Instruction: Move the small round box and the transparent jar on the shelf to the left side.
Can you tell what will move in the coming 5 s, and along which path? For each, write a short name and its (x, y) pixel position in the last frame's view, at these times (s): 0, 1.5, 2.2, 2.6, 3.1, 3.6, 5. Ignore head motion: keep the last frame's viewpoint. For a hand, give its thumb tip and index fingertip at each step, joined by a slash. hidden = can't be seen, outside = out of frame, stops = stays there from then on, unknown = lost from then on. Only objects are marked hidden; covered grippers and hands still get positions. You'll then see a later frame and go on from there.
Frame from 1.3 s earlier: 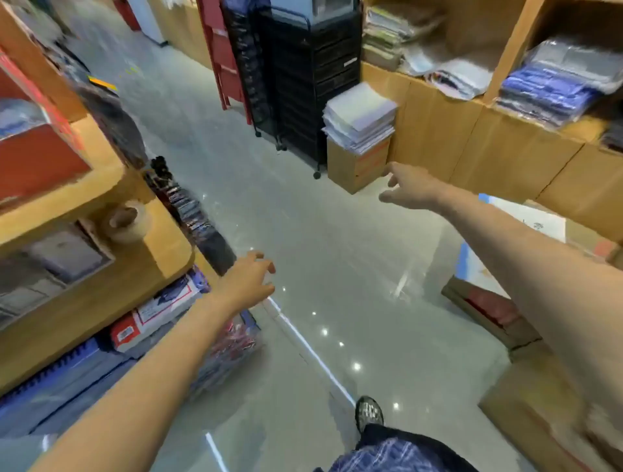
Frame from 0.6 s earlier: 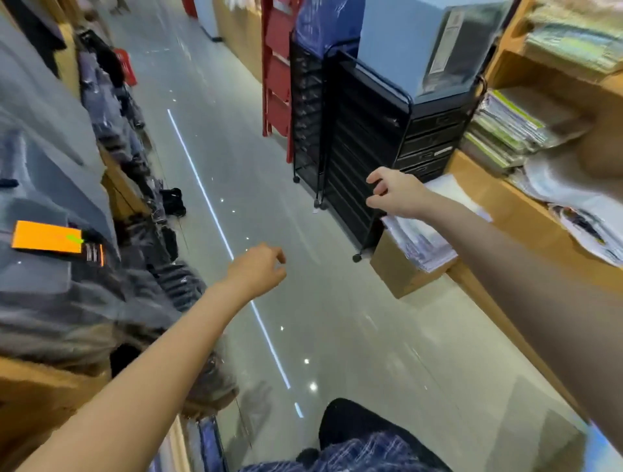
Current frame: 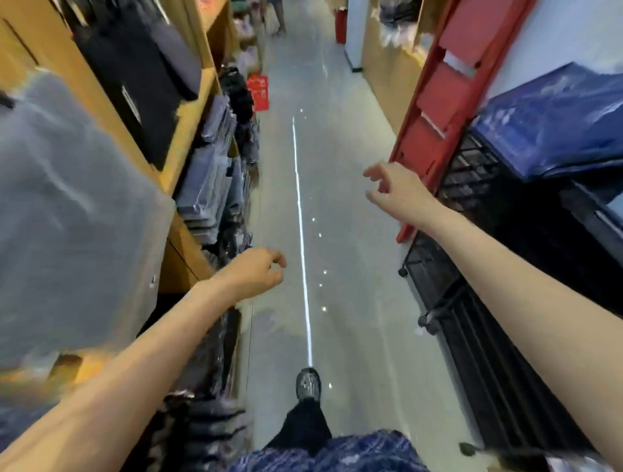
white-lidded jar with pink sticker: hidden outside outside outside outside outside (173, 18)
left hand: (280, 270)/(285, 262) (242, 10)/(240, 9) outside outside outside outside (188, 16)/(173, 5)
right hand: (368, 191)/(364, 174) outside outside outside outside outside (181, 5)/(164, 0)

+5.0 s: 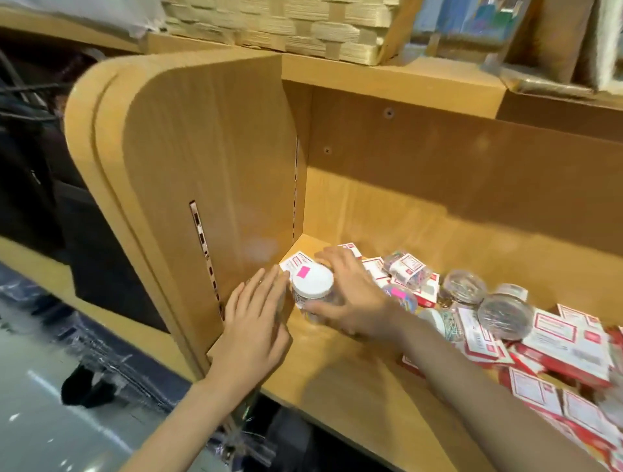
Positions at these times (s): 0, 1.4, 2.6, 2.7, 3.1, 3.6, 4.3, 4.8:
white-lidded jar with pink sticker: (312, 287) (315, 233) stops
clear jar of silver clips: outside outside hidden hidden outside (454, 325) (270, 299) (270, 306)
clear jar of yellow and multicolour clips: outside outside outside outside outside outside (313, 295) (318, 295)
round tub of coloured clips with pink sticker: (399, 298) (399, 298) (399, 298) (399, 298) (399, 298) (399, 298) (399, 298) (391, 307)
left hand: (286, 319)/(283, 271) (341, 276)/(346, 245) outside outside outside (480, 327)/(432, 285) (272, 320)/(276, 289) (351, 348)/(364, 310)
right hand: (303, 298)/(312, 252) (453, 271)/(465, 250) outside outside outside (618, 339)/outside (312, 304)/(310, 270) (397, 307)/(392, 293)

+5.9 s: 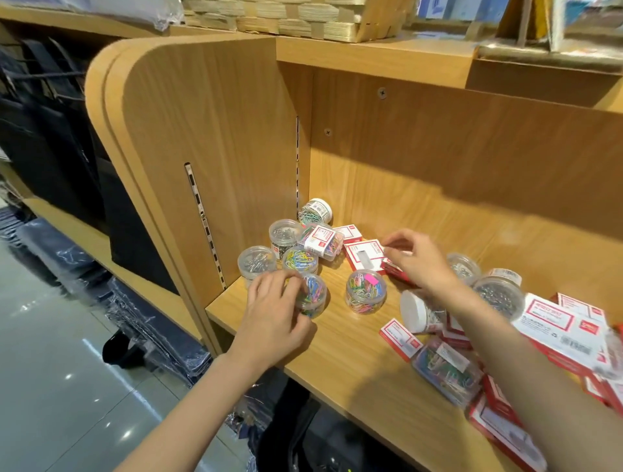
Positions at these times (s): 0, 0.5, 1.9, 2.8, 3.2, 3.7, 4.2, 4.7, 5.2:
white-lidded jar: (422, 311) (419, 310) (331, 283) stops
round tub of coloured clips: (310, 294) hidden (276, 295) stops
clear jar of silver clips: (498, 295) (498, 295) (556, 292) (345, 212) (302, 195) (300, 205) stops
clear jar of silver clips: (461, 270) (461, 270) (461, 270) (282, 231) (281, 221) stops
left hand: (302, 310)/(303, 293) (339, 292)/(341, 266) (416, 279)/(412, 257) (294, 231)/(270, 205) (289, 229)/(278, 204) (311, 252)/(319, 233) (418, 295)/(421, 283) (531, 340)/(516, 300) outside
right hand: (385, 249)/(380, 241) (412, 328)/(410, 275) (532, 269)/(573, 259) (335, 198)/(347, 204) (308, 190)/(312, 188) (412, 240)/(400, 227) (522, 314)/(509, 292) outside outside

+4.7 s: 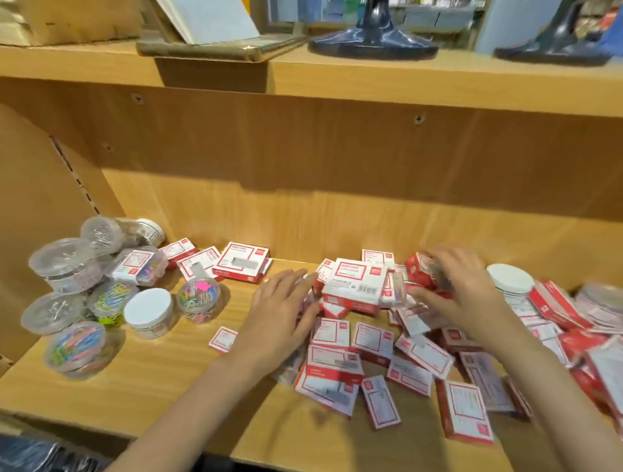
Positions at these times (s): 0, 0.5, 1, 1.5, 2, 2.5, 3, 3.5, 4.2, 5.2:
white-lidded jar with pink sticker: (440, 274) (465, 307) (456, 306) (188, 321) (123, 343) (108, 333) stops
white-lidded jar: (509, 283) (509, 283) (513, 273) (288, 272) (121, 290) (96, 289) stops
flat clear case of coloured clips: (290, 365) (290, 365) (290, 365) (290, 365) (290, 365) (290, 365) (282, 360) (208, 330) (171, 348) (168, 349)
small red and white box: (224, 340) (224, 340) (224, 340) (224, 340) (224, 340) (224, 340) (224, 340) (224, 340) (239, 320) hidden
left hand: (320, 303)/(319, 268) (470, 332)/(457, 268) (477, 324)/(452, 274) (210, 335)/(172, 304) (118, 360)/(98, 333) (140, 355)/(143, 323) (289, 367)/(293, 333) (226, 333)/(210, 312) (178, 372)/(168, 350) (182, 279)/(171, 237)
right hand: (405, 288)/(419, 248) (462, 328)/(467, 285) (496, 282)/(516, 247) (273, 287)/(280, 252) (128, 303)/(124, 274) (278, 280)/(265, 272) (368, 348)/(359, 312) (328, 316)/(328, 300) (229, 328)/(228, 305) (182, 249)/(169, 228)

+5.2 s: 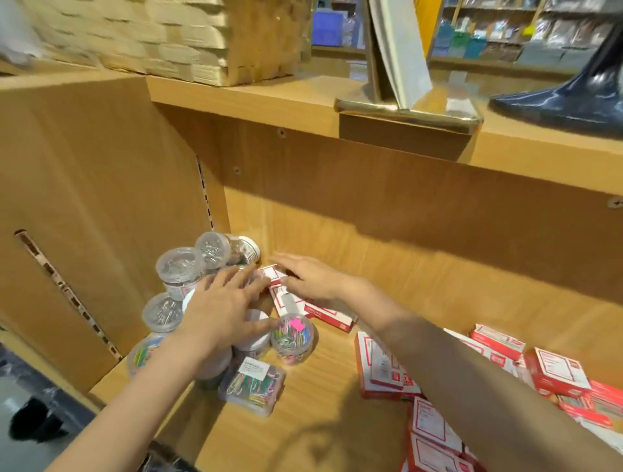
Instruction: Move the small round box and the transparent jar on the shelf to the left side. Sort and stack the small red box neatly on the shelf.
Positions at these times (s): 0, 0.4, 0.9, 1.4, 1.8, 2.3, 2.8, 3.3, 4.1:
red and white staple box: (329, 315) (339, 313) (352, 311) (351, 306) (416, 297) (475, 317) outside outside outside
red and white staple box: (288, 302) (314, 318) (331, 330) (331, 330) (346, 321) (412, 320) (551, 364) hidden hidden
left hand: (289, 320)/(274, 266) (288, 317)/(268, 280) (284, 310)/(269, 289) (321, 321)/(321, 307) (350, 342)/(332, 309) (410, 362)/(404, 281) outside/(617, 371) outside outside
right hand: (279, 278)/(269, 253) (298, 309)/(282, 280) (344, 336)/(347, 299) (355, 309)/(362, 293) (424, 279)/(426, 268) (499, 334)/(492, 318) outside outside outside

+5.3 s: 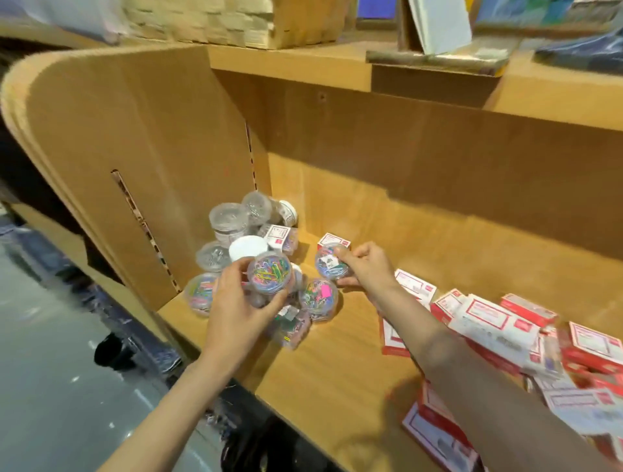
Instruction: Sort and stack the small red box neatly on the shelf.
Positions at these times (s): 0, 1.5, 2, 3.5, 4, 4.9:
round tub of coloured clips: (270, 273) hidden hidden (289, 259) stops
small clear case of coloured clips: hidden outside outside (308, 233) stops
left hand: (290, 291)/(262, 263) outside outside (261, 283)/(271, 252) (270, 281)/(278, 254) (480, 329)/(479, 300)
right hand: (335, 250)/(353, 255) outside outside (350, 231)/(337, 219) (393, 258)/(378, 240) (517, 350)/(517, 296)

